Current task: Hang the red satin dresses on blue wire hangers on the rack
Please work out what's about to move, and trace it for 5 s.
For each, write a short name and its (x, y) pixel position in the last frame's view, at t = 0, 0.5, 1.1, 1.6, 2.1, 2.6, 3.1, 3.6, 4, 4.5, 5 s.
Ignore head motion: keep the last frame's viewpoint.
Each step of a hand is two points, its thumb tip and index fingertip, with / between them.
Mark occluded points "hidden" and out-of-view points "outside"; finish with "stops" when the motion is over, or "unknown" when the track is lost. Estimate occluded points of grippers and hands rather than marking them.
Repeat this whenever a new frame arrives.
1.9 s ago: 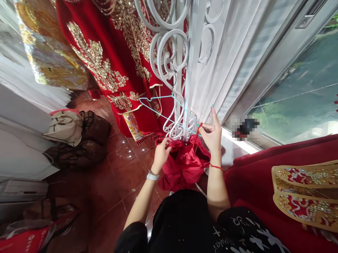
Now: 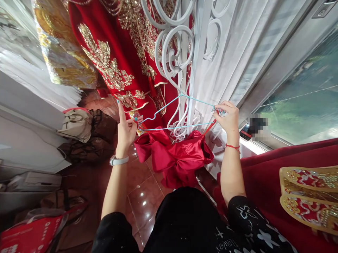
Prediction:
red satin dress: (177, 156) (180, 155) (178, 156) (178, 159) (178, 158) (177, 159) (178, 158) (185, 153) (187, 150) (186, 147) (180, 149)
left hand: (137, 121)/(121, 104) (149, 121)/(146, 103) (156, 152)/(159, 150) (149, 149)/(146, 145) (140, 142)/(139, 135) (153, 122)/(155, 110) (157, 122)/(157, 118) (157, 120)/(157, 119) (158, 119)/(157, 119) (157, 120)/(157, 121) (150, 130)/(148, 122)
right hand: (216, 113)/(211, 112) (214, 112)/(208, 112) (159, 127)/(156, 118) (161, 128)/(157, 128) (164, 128)/(159, 129) (164, 131)/(160, 130) (173, 131)/(164, 126) (219, 148)/(216, 146) (231, 130)/(231, 128) (216, 109)/(217, 110) (175, 119)/(169, 112)

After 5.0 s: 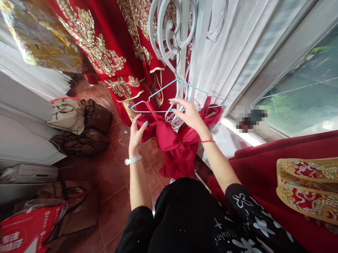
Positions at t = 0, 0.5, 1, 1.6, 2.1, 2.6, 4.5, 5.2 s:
red satin dress: (178, 141) (175, 145) (180, 143) (186, 142) (185, 142) (188, 140) hidden (176, 144)
blue wire hanger: (177, 96) (178, 96) (179, 96) (179, 95) (178, 96) (176, 97) (182, 103) (184, 95)
left hand: (146, 121)/(143, 113) (141, 115)/(139, 110) (157, 112)/(155, 98) (208, 110)/(209, 104) (206, 113)/(204, 111) (205, 112)/(207, 112) unknown
right hand: (173, 109)/(167, 101) (152, 115)/(151, 117) (179, 112)/(171, 109) (221, 123)/(216, 117) (218, 125)/(216, 125) (215, 101)/(211, 106) unknown

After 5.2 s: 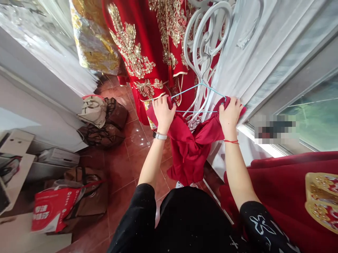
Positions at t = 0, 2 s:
red satin dress: (191, 144) (192, 157)
blue wire hanger: (201, 98) (195, 110)
left hand: (173, 104)/(168, 94) (168, 131)/(171, 126)
right hand: (223, 105)/(226, 99) (229, 131)/(227, 132)

